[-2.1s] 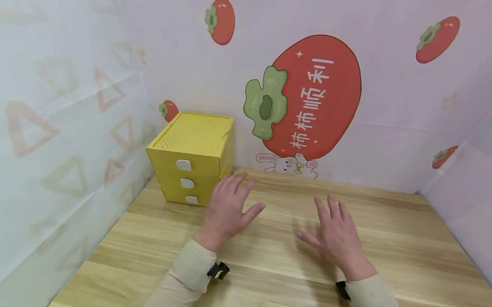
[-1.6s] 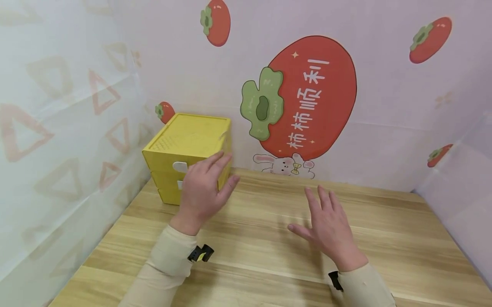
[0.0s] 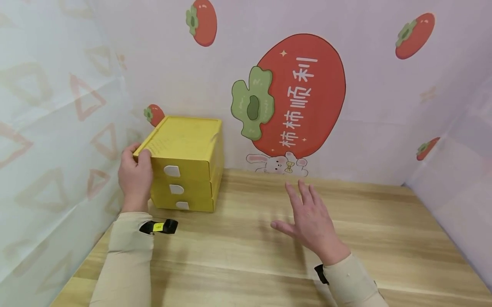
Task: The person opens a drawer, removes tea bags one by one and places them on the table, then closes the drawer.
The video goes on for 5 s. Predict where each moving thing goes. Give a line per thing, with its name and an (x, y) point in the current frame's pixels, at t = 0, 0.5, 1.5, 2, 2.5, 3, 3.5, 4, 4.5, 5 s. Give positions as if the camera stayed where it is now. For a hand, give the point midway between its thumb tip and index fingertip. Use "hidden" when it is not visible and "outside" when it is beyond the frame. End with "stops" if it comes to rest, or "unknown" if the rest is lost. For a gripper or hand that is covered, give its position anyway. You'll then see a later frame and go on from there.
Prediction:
yellow three-drawer cabinet: (182, 162) (191, 163) (210, 168) (218, 170) (226, 172) (234, 173) (243, 175) (250, 176) (259, 176) (266, 176)
yellow drawer with white handle: (175, 170) (181, 172) (202, 176) (211, 179) (219, 181) (229, 184) (240, 185) (249, 186) (257, 187) (266, 187)
left hand: (135, 147) (141, 147) (167, 148) (177, 150) (187, 152) (197, 155) (203, 155) (211, 155) (221, 156) (230, 156)
right hand: (277, 205) (276, 197) (261, 181) (255, 174) (253, 167) (261, 165) (273, 165) (282, 165) (292, 164) (302, 165)

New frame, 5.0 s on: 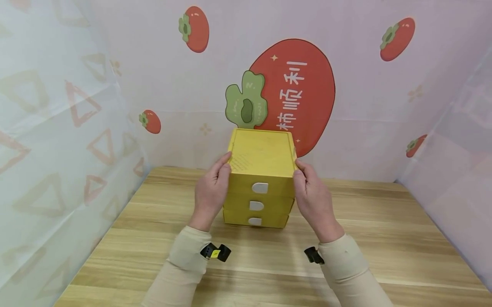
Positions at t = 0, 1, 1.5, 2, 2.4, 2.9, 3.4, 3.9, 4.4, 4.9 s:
yellow three-drawer cabinet: (261, 177) (274, 175) (277, 175) (281, 173) (284, 173) (287, 172) stops
yellow drawer with white handle: (261, 187) (274, 185) (279, 184) (283, 183) (286, 182) (289, 181) stops
left hand: (224, 157) (239, 157) (244, 156) (249, 155) (253, 155) (257, 154) stops
right hand: (295, 164) (309, 163) (313, 162) (317, 161) (320, 160) (323, 159) (325, 158) (325, 158) (321, 159) (293, 177)

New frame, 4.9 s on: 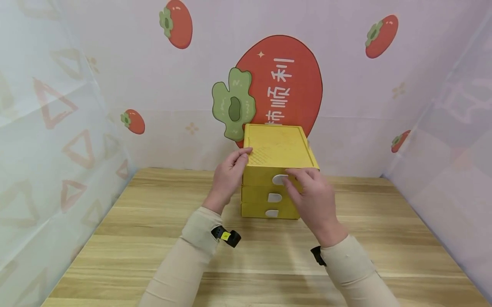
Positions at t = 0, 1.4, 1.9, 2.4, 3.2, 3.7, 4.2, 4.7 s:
yellow drawer with white handle: (280, 179) (280, 182) (280, 187) (282, 193) (283, 200) stops
right hand: (282, 176) (277, 189) (278, 200) (280, 210) (279, 222) (281, 229) (281, 228) (281, 232)

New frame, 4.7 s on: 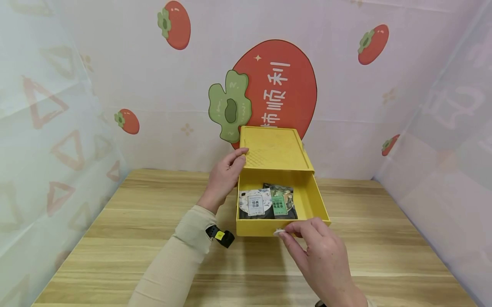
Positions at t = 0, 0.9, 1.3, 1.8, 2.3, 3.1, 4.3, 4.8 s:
right hand: (280, 238) (280, 246) (280, 246) (282, 244) (287, 237) (284, 204) (264, 212) (261, 206)

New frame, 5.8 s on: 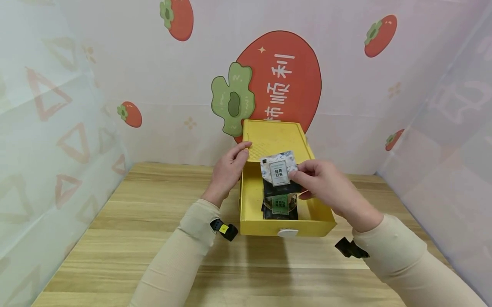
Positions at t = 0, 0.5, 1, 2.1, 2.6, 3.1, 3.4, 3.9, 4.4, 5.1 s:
white and black tea bag: (280, 174) (305, 156) (332, 147) (332, 169) (324, 177) (321, 185) (322, 188) hidden hidden hidden
right hand: (286, 177) (311, 160) (337, 150) (336, 171) (321, 183) (315, 192) (316, 197) (317, 202) stops

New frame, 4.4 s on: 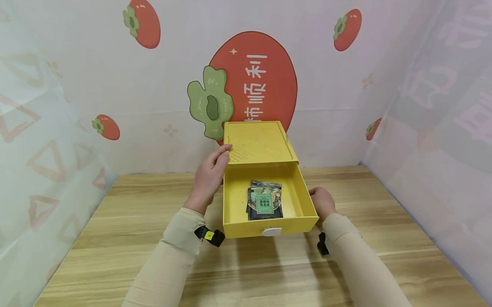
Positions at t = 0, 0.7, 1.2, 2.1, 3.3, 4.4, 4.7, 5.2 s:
right hand: (304, 198) (304, 198) (305, 198) (312, 167) (265, 201) (265, 202) (267, 198) (270, 200)

